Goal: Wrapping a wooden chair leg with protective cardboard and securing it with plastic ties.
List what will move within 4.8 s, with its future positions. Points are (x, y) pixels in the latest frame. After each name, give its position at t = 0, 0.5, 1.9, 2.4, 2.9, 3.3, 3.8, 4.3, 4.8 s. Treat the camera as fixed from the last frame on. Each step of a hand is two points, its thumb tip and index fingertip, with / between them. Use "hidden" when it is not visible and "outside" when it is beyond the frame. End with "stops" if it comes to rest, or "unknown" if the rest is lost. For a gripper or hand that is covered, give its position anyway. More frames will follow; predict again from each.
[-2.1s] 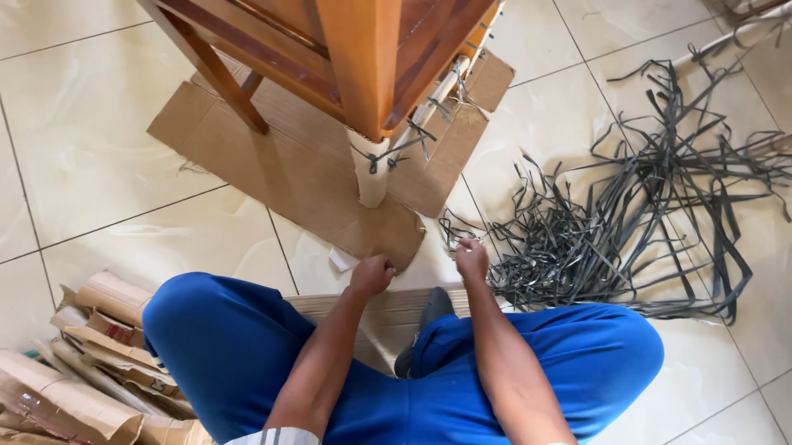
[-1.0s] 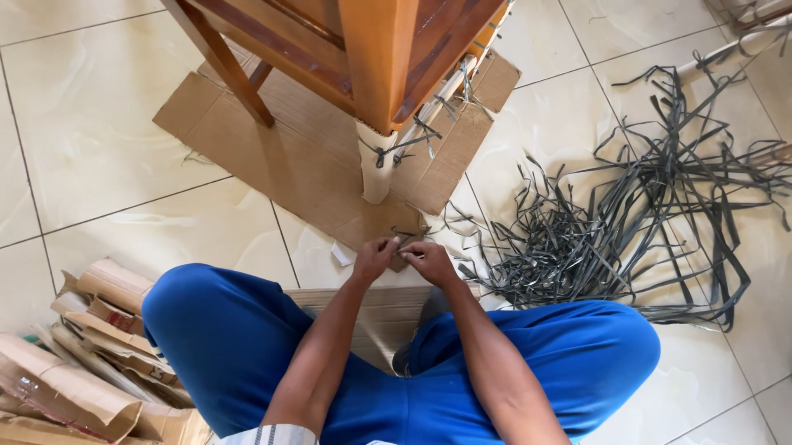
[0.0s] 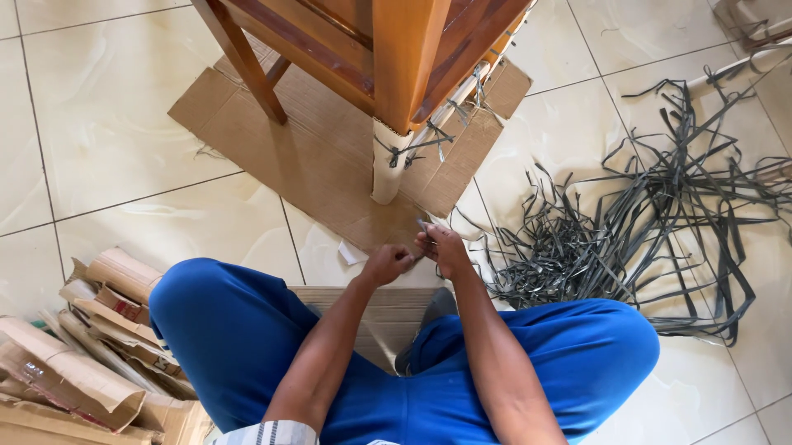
dark plastic tie strip: (420, 245) (444, 187) (387, 191) (394, 206) (399, 206) (396, 203) (401, 195) (398, 200) (393, 195)
left hand: (412, 260)/(410, 262) (384, 226)/(382, 221) (387, 182)/(387, 185) (392, 195)/(392, 193) (403, 192)/(397, 195) (406, 192)/(400, 197) (405, 198)/(401, 198) (398, 209)/(398, 204) (395, 208)/(397, 206)
right hand: (429, 226)/(423, 223) (452, 196)/(447, 190) (430, 181)/(427, 179) (403, 199)/(401, 196) (409, 210)/(400, 209) (400, 220)/(400, 221) (406, 213)/(407, 202) (418, 215)/(395, 195) (424, 210)/(394, 196)

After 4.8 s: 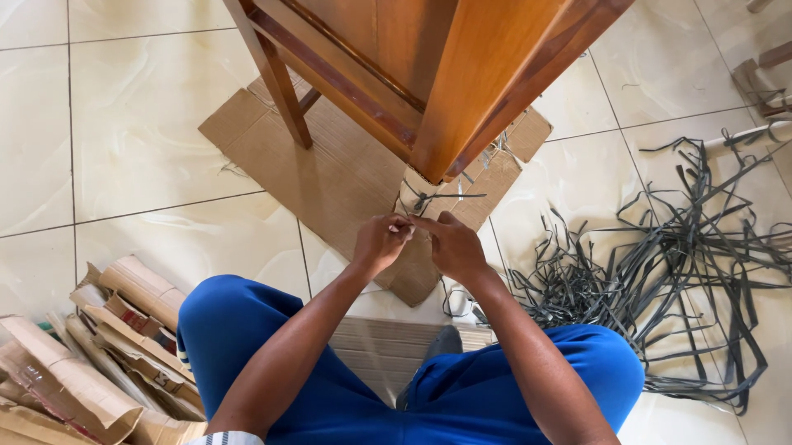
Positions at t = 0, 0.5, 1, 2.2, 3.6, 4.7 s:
dark plastic tie strip: (408, 219) (411, 218) (413, 219) (415, 215) (418, 206) (416, 213)
left hand: (409, 232)/(410, 230) (404, 214)/(408, 222) (410, 216)/(412, 217) (401, 225)/(399, 226) (392, 215)/(408, 209) (410, 216)/(410, 216)
right hand: (438, 236)/(410, 220) (421, 226)/(416, 221) (425, 225)/(424, 219) (434, 214)/(437, 215) (438, 208)/(431, 203) (421, 220)/(418, 213)

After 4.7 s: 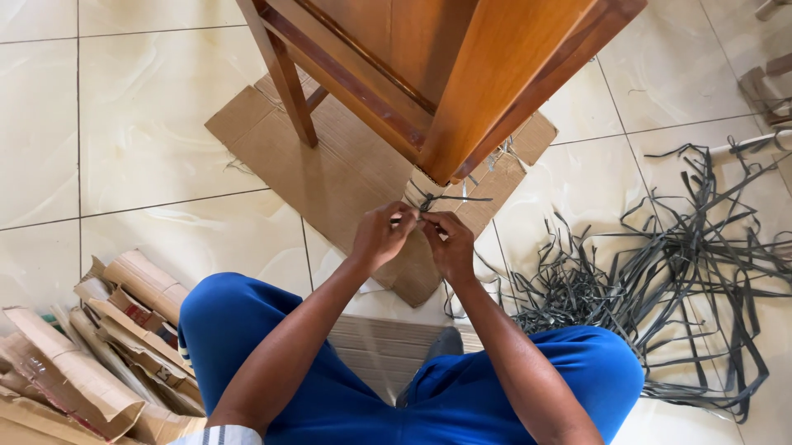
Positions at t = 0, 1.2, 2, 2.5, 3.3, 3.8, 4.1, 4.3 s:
dark plastic tie strip: (420, 215) (422, 212) (421, 213) (421, 214) (419, 217) (421, 220) (422, 225) (428, 235)
right hand: (424, 223)/(422, 215) (423, 223)/(421, 218) (424, 221)/(420, 217) (419, 225)/(418, 219) (420, 227)/(421, 230) (418, 233)/(416, 233) (424, 244)/(422, 241) (433, 258)/(434, 254)

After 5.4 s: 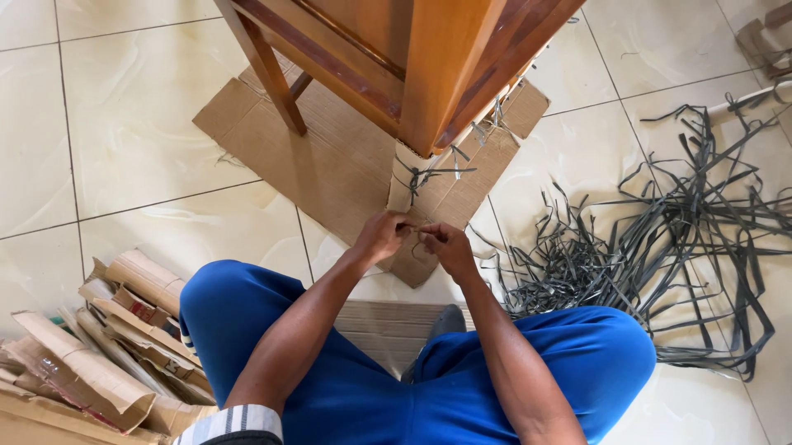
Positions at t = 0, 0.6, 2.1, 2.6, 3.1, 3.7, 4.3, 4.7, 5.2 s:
dark plastic tie strip: (415, 235) (415, 227) (418, 199) (402, 191) (421, 201) (403, 219) (398, 225) (401, 223) (397, 214)
left hand: (407, 228)/(415, 228) (401, 225)/(400, 222) (372, 191)/(392, 165) (377, 191)/(375, 192) (378, 218)/(380, 212) (402, 225)/(399, 223) (407, 226)/(404, 223) (403, 230)/(405, 224) (396, 226)/(394, 225)
right hand: (421, 237)/(422, 231) (421, 234)/(424, 238) (421, 175)/(424, 183) (424, 185)/(419, 190) (431, 209)/(428, 212) (406, 234)/(405, 234) (405, 218)/(408, 221) (406, 211)/(408, 216) (408, 221)/(399, 212)

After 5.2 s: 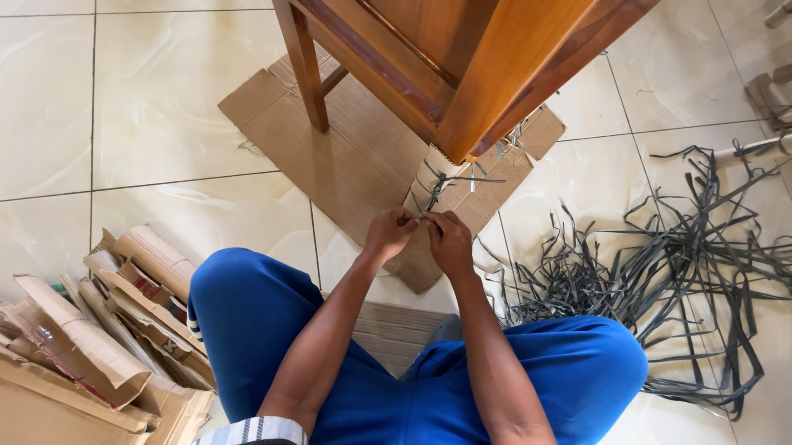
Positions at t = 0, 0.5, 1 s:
left hand: (417, 227)/(414, 227) (402, 196)/(417, 209) (419, 217)/(420, 213)

